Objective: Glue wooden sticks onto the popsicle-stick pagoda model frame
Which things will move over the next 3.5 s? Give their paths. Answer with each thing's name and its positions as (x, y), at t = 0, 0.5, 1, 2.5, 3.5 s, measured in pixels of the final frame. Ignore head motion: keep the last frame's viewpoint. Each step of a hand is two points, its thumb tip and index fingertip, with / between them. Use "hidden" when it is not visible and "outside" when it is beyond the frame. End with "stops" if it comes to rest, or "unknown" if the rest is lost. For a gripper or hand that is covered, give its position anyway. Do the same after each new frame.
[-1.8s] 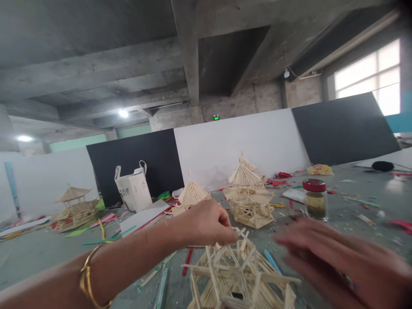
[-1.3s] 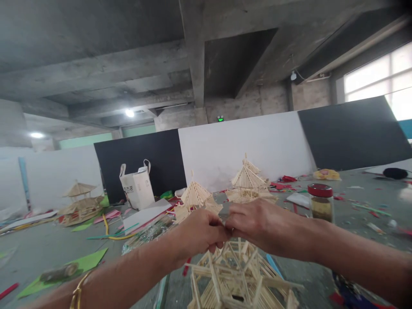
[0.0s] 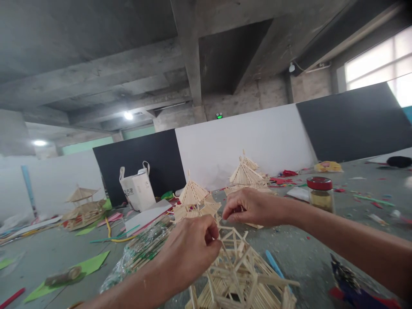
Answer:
short wooden stick: (220, 236) (220, 238) (223, 240) (220, 240) outside
left hand: (213, 242)/(216, 241) (213, 239)/(216, 241) (215, 241)/(218, 240) (216, 243)/(216, 233) outside
right hand: (231, 221)/(225, 224) (233, 223)/(229, 227) (231, 232)/(226, 234) (229, 238)/(225, 245) outside

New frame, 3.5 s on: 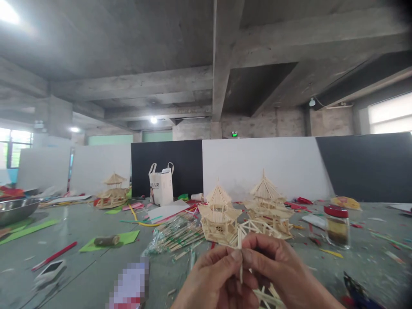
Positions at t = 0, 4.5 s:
left hand: (245, 251)/(249, 266) outside
right hand: (240, 250)/(242, 263) outside

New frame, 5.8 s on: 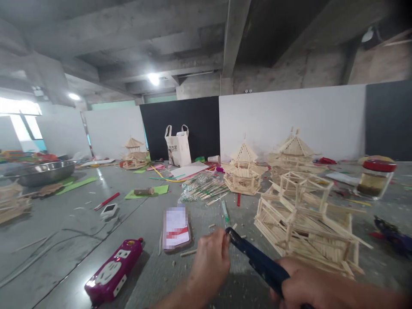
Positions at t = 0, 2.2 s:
left hand: (224, 237)/(228, 249) (226, 212)/(228, 229)

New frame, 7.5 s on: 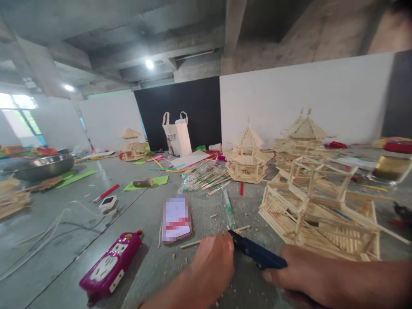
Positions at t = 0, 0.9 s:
dark blue-handled cutters: (256, 251) (250, 257)
left hand: (222, 253)/(230, 257) (220, 237)/(222, 249)
right hand: (269, 272)/(299, 301) (277, 298)/outside

